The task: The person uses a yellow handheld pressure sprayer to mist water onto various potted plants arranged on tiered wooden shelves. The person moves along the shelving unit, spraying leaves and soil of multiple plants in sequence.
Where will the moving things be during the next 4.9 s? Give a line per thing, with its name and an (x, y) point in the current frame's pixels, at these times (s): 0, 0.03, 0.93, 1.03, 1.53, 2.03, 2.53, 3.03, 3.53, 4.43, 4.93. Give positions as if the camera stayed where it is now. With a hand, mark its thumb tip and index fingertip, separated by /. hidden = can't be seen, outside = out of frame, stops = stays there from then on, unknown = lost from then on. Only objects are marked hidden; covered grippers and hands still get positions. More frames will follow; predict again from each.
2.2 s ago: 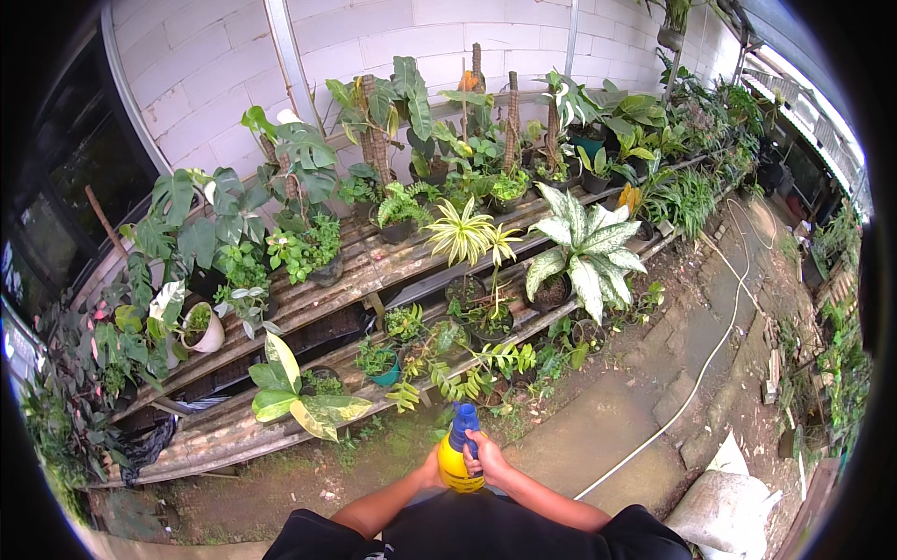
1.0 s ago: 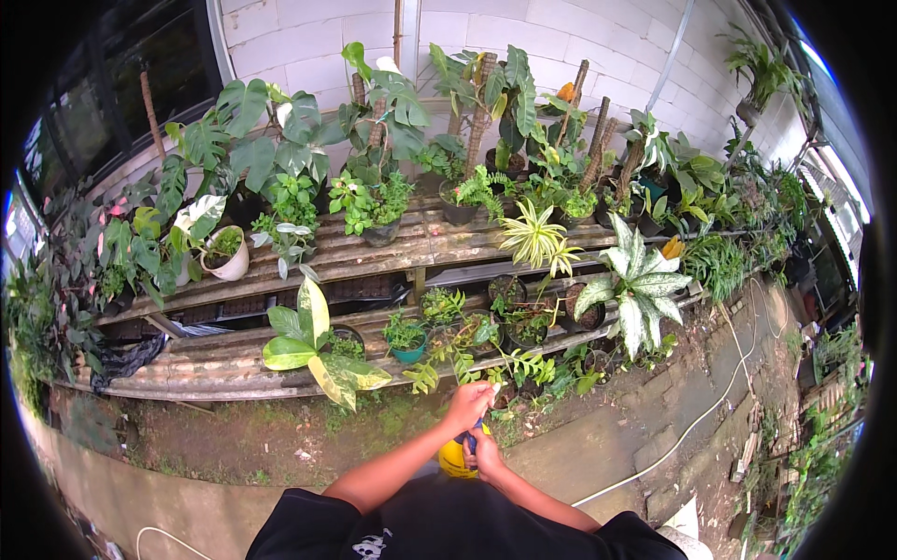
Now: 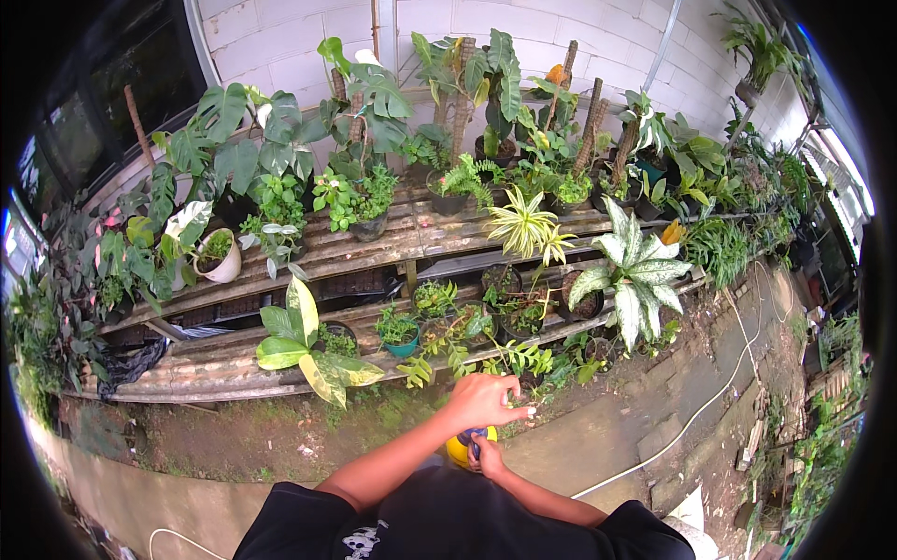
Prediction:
yellow pressure sprayer with blue top: (469, 447) (469, 446) (476, 447) (477, 446) (473, 450) (475, 453) (496, 455) (493, 451) (458, 471) (353, 450) (256, 378)
left hand: (531, 414)/(513, 396) (528, 414)/(511, 396) (524, 416)/(512, 420) (528, 417)/(519, 420) (521, 408)/(509, 408) (508, 409)/(495, 413) (519, 409)/(511, 414) (489, 408)/(484, 406) (375, 494)/(371, 501) (334, 474)/(337, 473) (253, 485)/(256, 487)
right hand: (476, 433)/(473, 456) (474, 432)/(472, 455) (478, 436)/(475, 461) (478, 436)/(474, 462) (474, 443)/(474, 469) (475, 438)/(477, 461) (490, 442)/(495, 463) (496, 437)/(498, 458) (461, 456)/(463, 478) (358, 441)/(360, 462) (257, 376)/(265, 397)

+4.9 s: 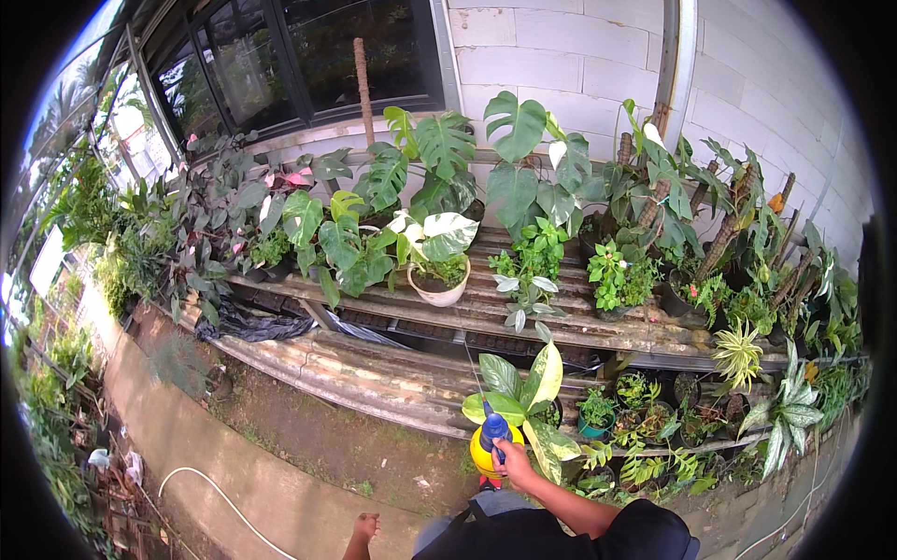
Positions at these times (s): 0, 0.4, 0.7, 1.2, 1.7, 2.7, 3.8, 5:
yellow pressure sprayer with blue top: (495, 444) (453, 411) (419, 407) (372, 409) (380, 406) (382, 373) stops
left hand: (378, 514)/(378, 515) (384, 482)/(388, 483) (348, 445)/(354, 444) (348, 424)/(349, 428) (350, 436)/(352, 438) (353, 439)/(352, 452) stops
right hand: (498, 442)/(499, 466) (462, 404)/(460, 428) (434, 396)/(429, 420) (391, 405)/(382, 428) (395, 396)/(387, 419) (396, 355)/(389, 381) stops

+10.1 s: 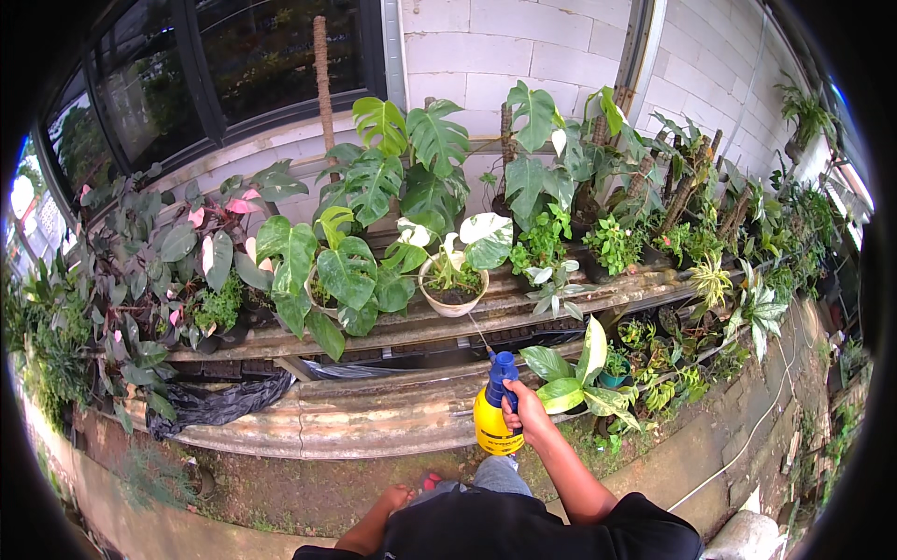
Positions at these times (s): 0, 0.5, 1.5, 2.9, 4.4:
yellow pressure sprayer with blue top: (499, 409) (493, 409) (520, 386) (561, 361) (444, 397)
left hand: (411, 490)/(414, 494) (461, 433)/(451, 408) (526, 421)/(516, 365) (561, 396)/(547, 351) (452, 418)/(443, 377)
right hand: (508, 382)/(512, 409) (505, 386)/(508, 415) (530, 389)/(532, 420) (569, 361)/(577, 385) (445, 399)/(460, 424)

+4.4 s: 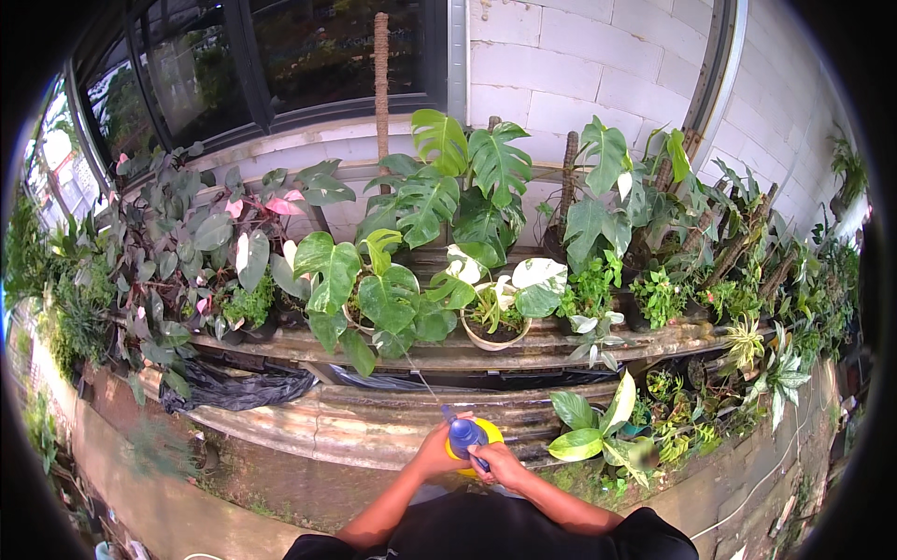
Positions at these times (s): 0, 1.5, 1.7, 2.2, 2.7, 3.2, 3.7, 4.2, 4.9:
yellow pressure sprayer with blue top: (471, 442) (434, 458) (437, 459) (441, 472) (496, 488) (538, 512) (537, 521) (518, 516) (460, 484)
left hand: (475, 461)/(473, 420) (438, 473)/(453, 446) (439, 478)/(456, 446) (438, 449)/(450, 433) (468, 464)/(501, 470) (509, 490)/(536, 493) (506, 501)/(533, 501) (490, 500)/(522, 501) (441, 465)/(473, 471)
right hand: (472, 447)/(482, 473) (443, 455)/(440, 482) (445, 459)/(442, 487) (462, 467)/(461, 495) (518, 496)/(511, 522) (556, 520)/(550, 543) (562, 531)/(557, 552) (533, 519)/(531, 540) (465, 490)/(465, 514)

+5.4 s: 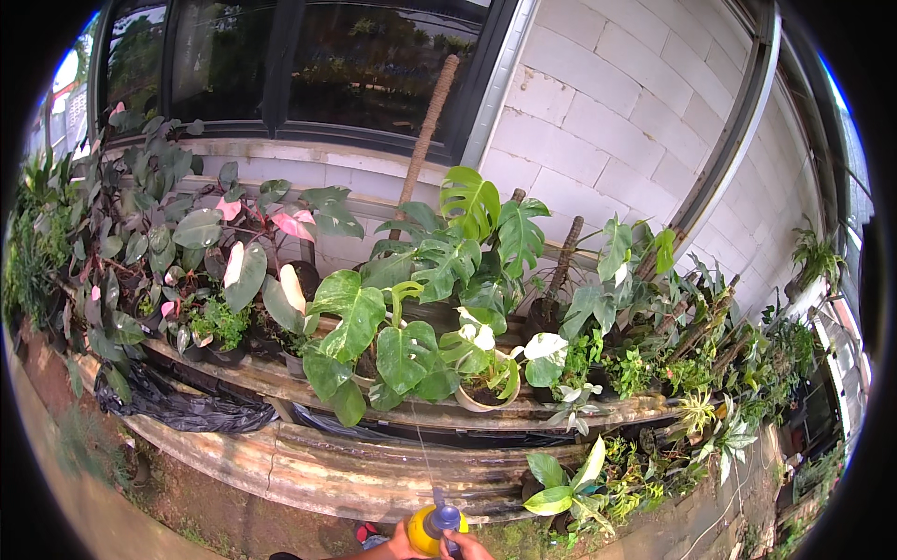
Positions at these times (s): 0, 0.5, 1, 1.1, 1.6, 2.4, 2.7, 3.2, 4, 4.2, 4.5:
yellow pressure sprayer with blue top: (437, 528) (431, 510) (409, 493) (394, 489) (335, 487) (321, 491) (320, 490) (316, 493) (316, 493) (319, 500) (317, 501)
left hand: (417, 512)/(448, 522) (394, 495)/(423, 500) (368, 471)/(396, 478) (357, 466)/(386, 474) (321, 466)/(343, 482) (317, 470)/(341, 485) (312, 471)/(335, 484) (309, 474)/(331, 484) (307, 471)/(331, 483) (307, 479)/(334, 491) (305, 482)/(330, 494)
right hand: (448, 534)/(437, 541) (444, 517)/(435, 532) (410, 517)/(404, 535) (395, 507)/(385, 527) (328, 494)/(312, 513) (309, 497)/(292, 516) (305, 495)/(291, 517) (302, 498)/(290, 521) (306, 504)/(294, 525) stops

